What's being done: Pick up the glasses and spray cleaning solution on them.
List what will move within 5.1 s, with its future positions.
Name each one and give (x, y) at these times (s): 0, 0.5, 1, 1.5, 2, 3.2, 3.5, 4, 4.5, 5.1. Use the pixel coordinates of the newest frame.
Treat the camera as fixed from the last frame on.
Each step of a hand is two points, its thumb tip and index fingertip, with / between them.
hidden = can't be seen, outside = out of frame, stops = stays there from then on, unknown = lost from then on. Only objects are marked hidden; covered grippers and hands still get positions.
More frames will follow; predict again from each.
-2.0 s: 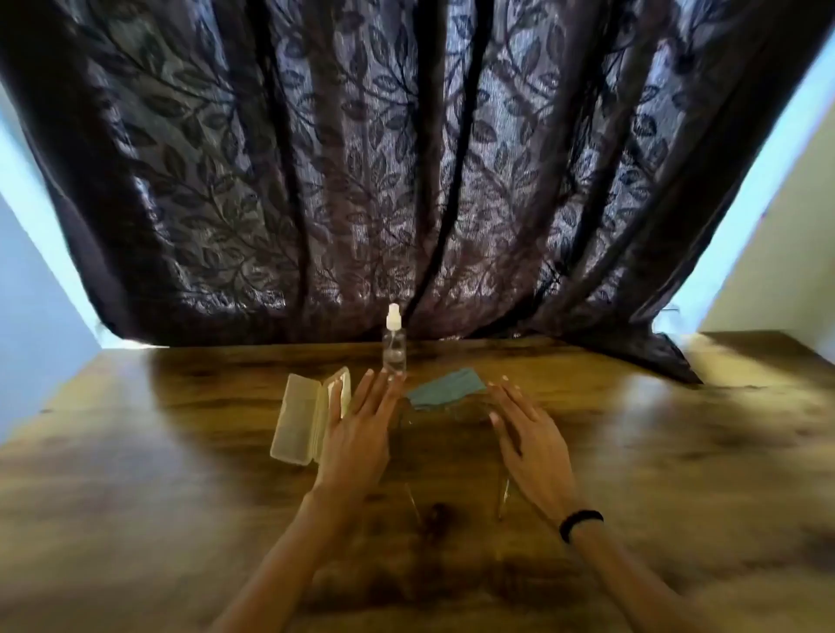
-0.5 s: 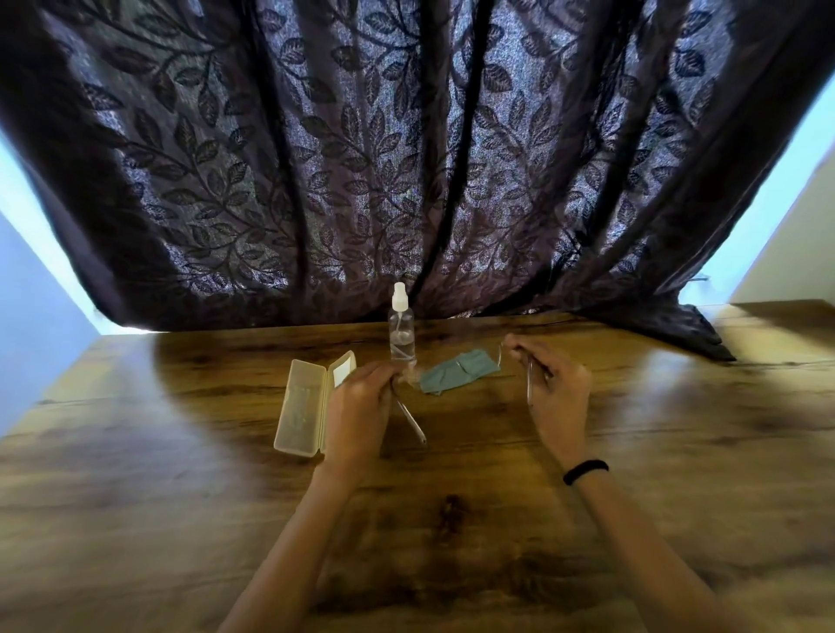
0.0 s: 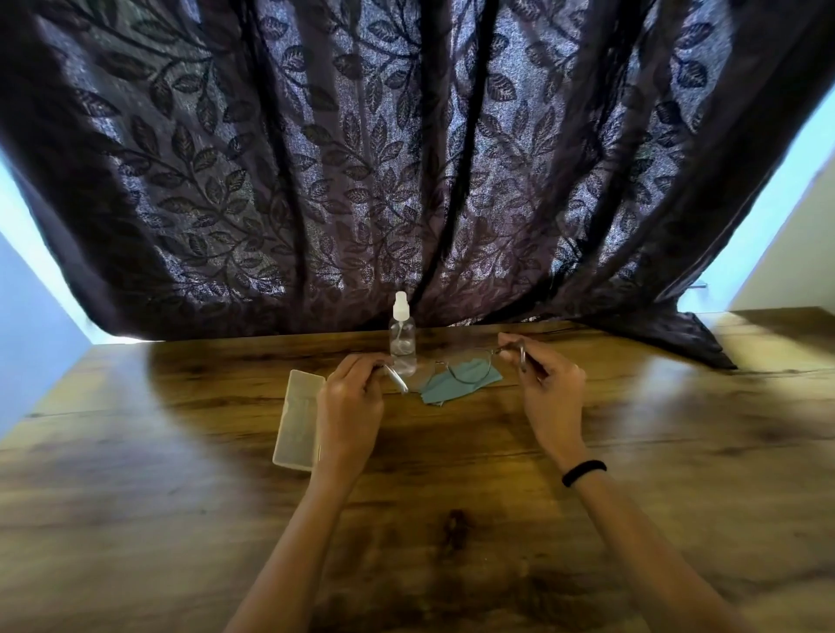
clear-framed eyeglasses: (446, 365) (421, 367) (399, 352) (385, 355) (419, 324) (427, 312) (423, 313) (430, 316) (443, 311) (468, 342)
clear spray bottle with white nozzle: (403, 337) (403, 337) (402, 335) (462, 316) (531, 374) (504, 363) (529, 371) (541, 395) (539, 404) (539, 404)
left hand: (373, 373)/(386, 361) (359, 379)/(364, 367) (329, 374)/(335, 368) (328, 365)/(327, 361) (362, 328)/(364, 329) (360, 317)/(366, 320) (356, 316)/(363, 321) (370, 324)/(371, 315) (384, 316)/(382, 308) (425, 358)/(419, 359)
right hand: (508, 353)/(505, 334) (486, 337)/(480, 323) (393, 341)/(390, 312) (455, 312)/(456, 293) (497, 365)/(538, 291) (480, 361)/(496, 301) (504, 353)/(553, 304) (528, 370)/(563, 340) (504, 297)/(503, 287) (493, 289)/(497, 274)

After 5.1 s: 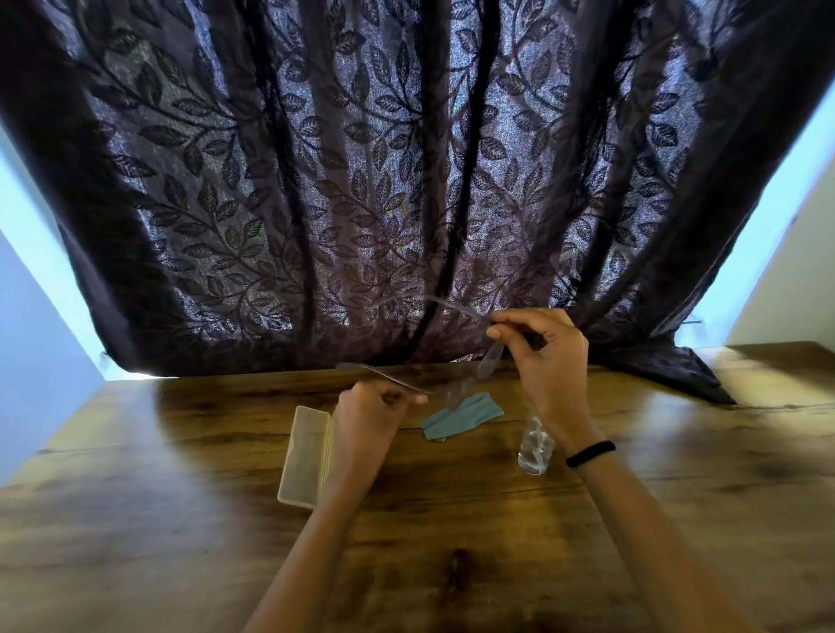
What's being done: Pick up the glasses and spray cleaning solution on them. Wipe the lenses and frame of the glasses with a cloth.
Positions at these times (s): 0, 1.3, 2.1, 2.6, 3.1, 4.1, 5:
clear-framed eyeglasses: (467, 378) (449, 406) (456, 357) (456, 356) (454, 355) (427, 336) (407, 331)
clear spray bottle with white nozzle: (538, 441) (538, 441) (510, 418) (502, 402) (546, 395) (548, 414) (548, 414)
teal cleaning cloth: (462, 416) (462, 416) (462, 416) (462, 416) (462, 416) (462, 416) (444, 414)
left hand: (426, 394)/(421, 395) (402, 370)/(406, 366) (411, 373)/(414, 366) (414, 376)/(412, 377) (410, 379)/(410, 379) (393, 376)/(400, 364) (372, 366)/(374, 355)
right hand: (490, 328)/(494, 314) (524, 365)/(532, 350) (484, 394)/(487, 350) (476, 366)/(474, 334) (534, 349)/(553, 311) (478, 406)/(477, 394) (462, 393)/(459, 396)

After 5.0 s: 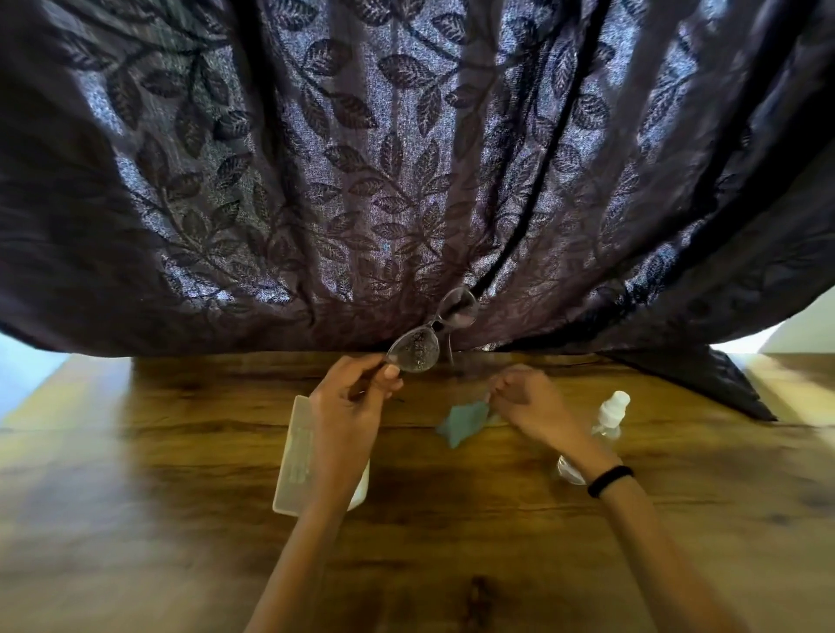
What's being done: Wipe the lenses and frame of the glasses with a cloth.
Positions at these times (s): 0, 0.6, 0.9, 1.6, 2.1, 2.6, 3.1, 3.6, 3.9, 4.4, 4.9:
clear-framed eyeglasses: (436, 328) (446, 352) (472, 340) (465, 338) (472, 334) (476, 334) (473, 330) (473, 330) (467, 342) stops
teal cleaning cloth: (466, 420) (472, 366) (447, 366) (455, 358) (451, 357) (443, 366) (441, 360) (443, 351) (494, 354) (486, 337) (481, 319)
left hand: (391, 367)/(396, 354) (417, 377)/(417, 367) (424, 379)/(423, 364) (428, 372)/(422, 357) (422, 374)/(426, 352) (413, 374)/(420, 351) (401, 371)/(413, 343) (406, 369)/(416, 345) (410, 376)/(415, 356) (414, 376)/(421, 362) (413, 373)/(427, 355)
right hand: (486, 396)/(483, 400) (497, 332)/(496, 309) (476, 355)/(455, 339) (471, 361)/(463, 346) (463, 366)/(450, 338) (457, 384)/(440, 355) (452, 383)/(438, 353) (458, 374)/(443, 348) (511, 365)/(502, 340) (501, 353)/(487, 326) (497, 336)/(482, 313)

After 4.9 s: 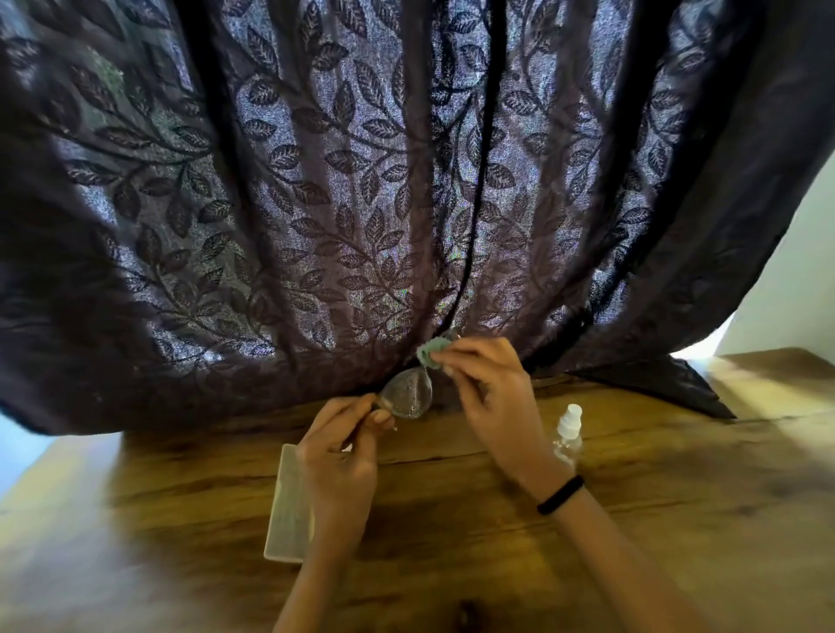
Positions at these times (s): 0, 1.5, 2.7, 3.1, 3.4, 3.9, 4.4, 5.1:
clear-framed eyeglasses: (424, 372) (428, 378) (424, 372) (375, 380) (394, 402) (405, 413) (386, 393) (426, 391)
teal cleaning cloth: (434, 352) (411, 398) (468, 495) (468, 495) (468, 495) (468, 495) (459, 494) (389, 417)
left hand: (380, 407)/(387, 389) (381, 409)/(389, 388) (360, 410)/(374, 398) (327, 430)/(349, 418) (363, 405)/(357, 380) (376, 427)/(377, 419) (333, 419)/(336, 400) (364, 423)/(371, 400)
right hand: (452, 366)/(437, 347) (433, 388)/(416, 371) (468, 401)/(470, 380) (490, 360)/(479, 367) (459, 369)/(454, 373) (435, 380)/(433, 383) (452, 467)/(451, 451) (402, 400)/(392, 382)

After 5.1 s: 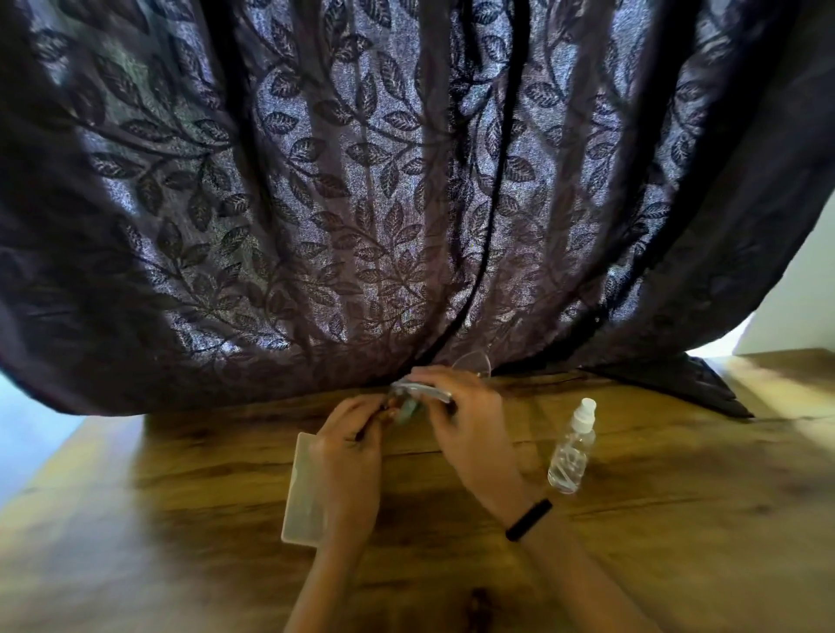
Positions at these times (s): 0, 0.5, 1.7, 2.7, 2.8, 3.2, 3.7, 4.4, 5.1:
clear-framed eyeglasses: (441, 382) (438, 380) (425, 378) (428, 385) (424, 386) (423, 381) stops
teal cleaning cloth: (406, 406) (411, 399) (440, 396) (455, 370) (450, 371) (465, 361) (449, 370) (462, 369) (462, 375)
left hand: (379, 413)/(386, 390) (377, 415)/(382, 394) (364, 404)/(362, 380) (367, 403)/(364, 382) (365, 406)/(362, 384) (367, 406)/(363, 383) (368, 406)/(365, 384) (368, 405)/(374, 385) (371, 407)/(374, 389)
right hand: (418, 390)/(407, 372) (433, 410)/(409, 394) (459, 397)/(446, 381) (475, 400)/(446, 366) (461, 404)/(435, 374) (469, 385)/(458, 354) (459, 393)/(432, 361) (464, 386)/(451, 346) (463, 387)/(454, 343)

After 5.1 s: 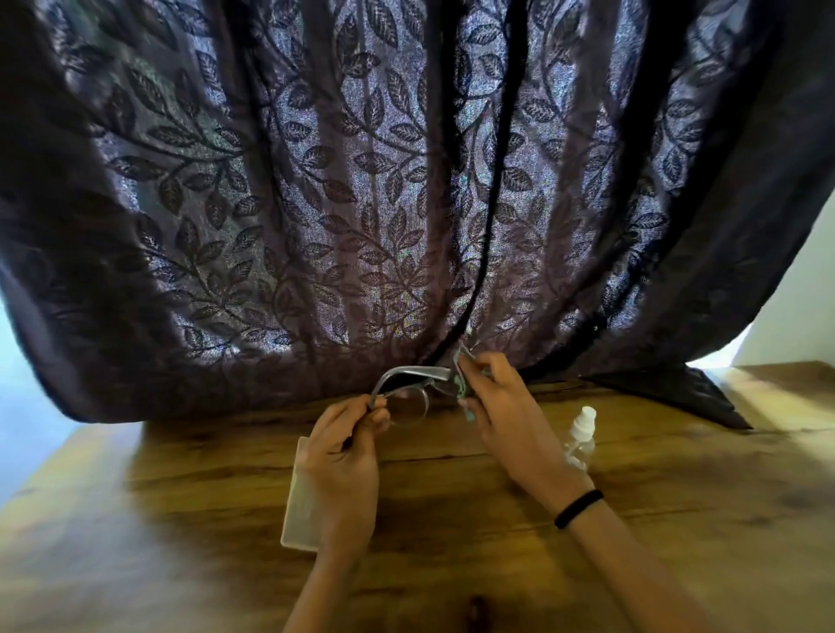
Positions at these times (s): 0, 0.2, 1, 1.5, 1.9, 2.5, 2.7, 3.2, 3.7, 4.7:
clear-framed eyeglasses: (429, 385) (427, 387) (424, 385) (410, 382) (412, 390) (421, 428) (424, 428) (432, 449) (431, 477) (432, 454)
teal cleaning cloth: (465, 381) (467, 388) (452, 393) (487, 400) (490, 490) (493, 409) (487, 409) (477, 429) (505, 399) (472, 446)
left hand: (374, 411)/(377, 393) (374, 409)/(376, 388) (371, 410)/(370, 390) (357, 403)/(351, 382) (359, 405)/(354, 388) (370, 402)/(364, 389) (374, 405)/(365, 388) (396, 411)/(405, 400) (411, 430)/(411, 428) (395, 421)/(392, 402)
right hand: (465, 393)/(456, 349) (470, 396)/(465, 367) (454, 397)/(446, 368) (491, 405)/(485, 377) (478, 491)/(480, 465) (503, 417)/(490, 397) (494, 423)/(485, 400) (479, 439)/(472, 422) (496, 401)/(499, 384) (462, 441)/(464, 437)

